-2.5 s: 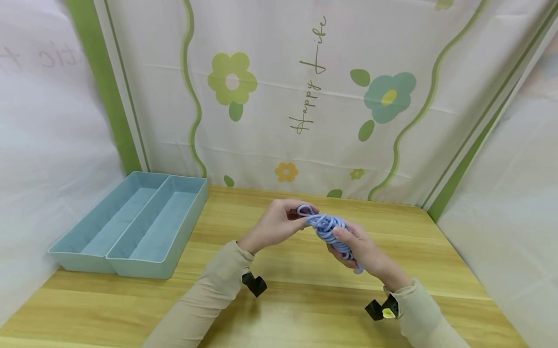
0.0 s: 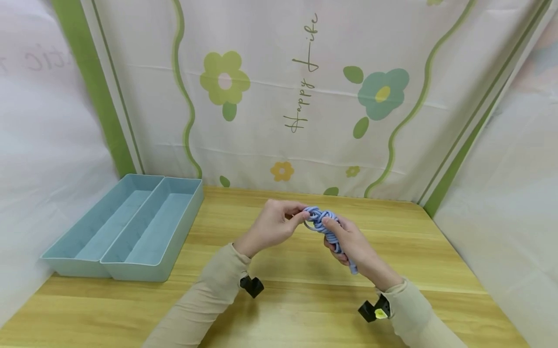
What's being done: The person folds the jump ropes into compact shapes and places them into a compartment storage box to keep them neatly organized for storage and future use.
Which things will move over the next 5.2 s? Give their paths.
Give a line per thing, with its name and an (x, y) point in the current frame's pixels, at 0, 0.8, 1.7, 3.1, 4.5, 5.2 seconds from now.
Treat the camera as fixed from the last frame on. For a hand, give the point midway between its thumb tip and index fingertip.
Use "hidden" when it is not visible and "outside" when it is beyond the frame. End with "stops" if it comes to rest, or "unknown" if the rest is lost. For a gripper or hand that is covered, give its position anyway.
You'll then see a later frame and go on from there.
left hand: (312, 216) (315, 220) (309, 212) (284, 198) (286, 191) (310, 212)
right hand: (321, 225) (325, 225) (327, 224) (321, 228) (326, 225) (328, 216)

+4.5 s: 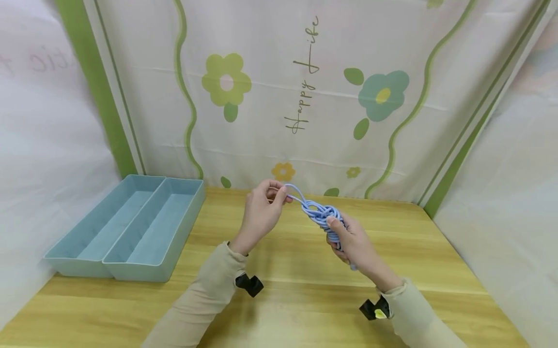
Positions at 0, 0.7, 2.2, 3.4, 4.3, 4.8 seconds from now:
light blue bundled jump rope: (331, 227) (332, 223) (321, 219) (323, 218) (305, 215) (282, 215)
left hand: (287, 191) (311, 212) (324, 229) (329, 227) (310, 221) (287, 225)
right hand: (327, 225) (329, 216) (322, 215) (324, 214) (325, 218) (336, 222)

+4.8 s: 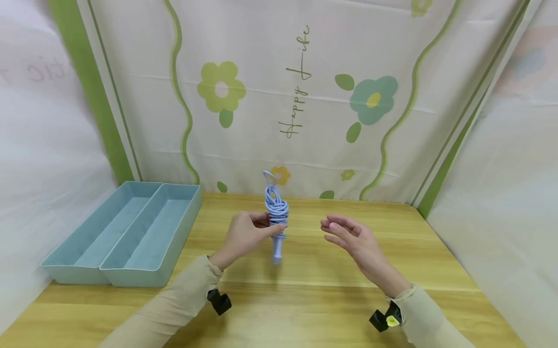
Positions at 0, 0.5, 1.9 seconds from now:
light blue bundled jump rope: (277, 217) (244, 208) (160, 215)
left hand: (282, 227) (248, 216) (159, 222)

